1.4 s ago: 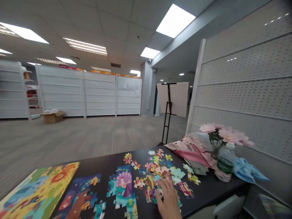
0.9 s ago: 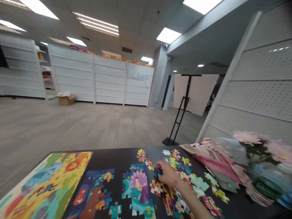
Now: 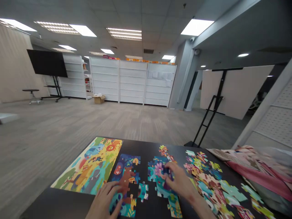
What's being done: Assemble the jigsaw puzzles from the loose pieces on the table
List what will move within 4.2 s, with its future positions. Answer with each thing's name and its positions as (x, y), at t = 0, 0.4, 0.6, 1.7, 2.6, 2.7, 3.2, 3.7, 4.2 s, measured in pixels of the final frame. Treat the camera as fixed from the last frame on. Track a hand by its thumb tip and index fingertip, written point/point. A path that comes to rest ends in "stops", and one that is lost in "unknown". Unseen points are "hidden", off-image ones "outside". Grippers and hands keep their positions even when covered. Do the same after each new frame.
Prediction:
dark blue puzzle piece: (167, 172) (144, 197) (146, 186) (140, 179) (142, 174) stops
left hand: (121, 200)/(122, 190) (121, 202)/(122, 189) (121, 201)/(122, 189) (124, 197)/(127, 190) (141, 178)/(142, 170) (140, 177)/(141, 171) (138, 176)/(140, 169) (140, 177)/(141, 170) (135, 179)/(144, 175)
right hand: (168, 176)/(164, 171) (152, 210)/(143, 206) (153, 196)/(146, 191) (159, 183)/(152, 175) (156, 185)/(150, 174) stops

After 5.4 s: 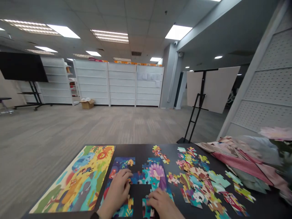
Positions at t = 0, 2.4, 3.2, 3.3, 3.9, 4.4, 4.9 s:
teal puzzle piece: (146, 207) hidden hidden hidden (138, 190) stops
purple puzzle piece: hidden hidden hidden (186, 154) (175, 159) (151, 198) (142, 203)
right hand: outside/(146, 209) (195, 200)/(188, 189) (194, 167)/(187, 164) (186, 157)/(183, 155) (175, 160)/(174, 160) (147, 201)/(150, 198) (142, 204)/(148, 203)

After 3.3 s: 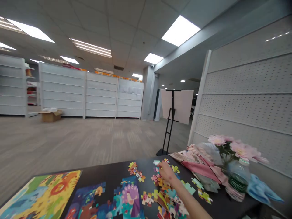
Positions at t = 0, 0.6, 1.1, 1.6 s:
purple puzzle piece: (160, 167) (150, 175) outside outside
right hand: (159, 170)/(158, 169) (149, 176)/(149, 176) outside outside

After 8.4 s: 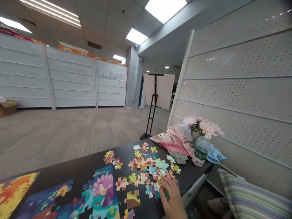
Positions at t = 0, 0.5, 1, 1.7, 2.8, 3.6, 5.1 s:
teal and white puzzle piece: hidden hidden hidden hidden (121, 200) (117, 211) outside
right hand: (161, 188)/(158, 182) (164, 188)/(162, 179) (160, 188)/(162, 178) outside/(120, 198) (125, 201)/(124, 189) (124, 206)/(122, 188) outside

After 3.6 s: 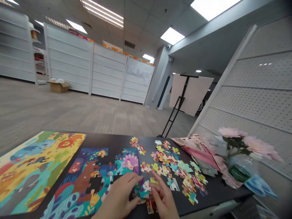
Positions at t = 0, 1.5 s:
teal and white puzzle piece: (145, 189) (119, 197)
right hand: (153, 187)/(149, 172) (128, 198)/(119, 203)

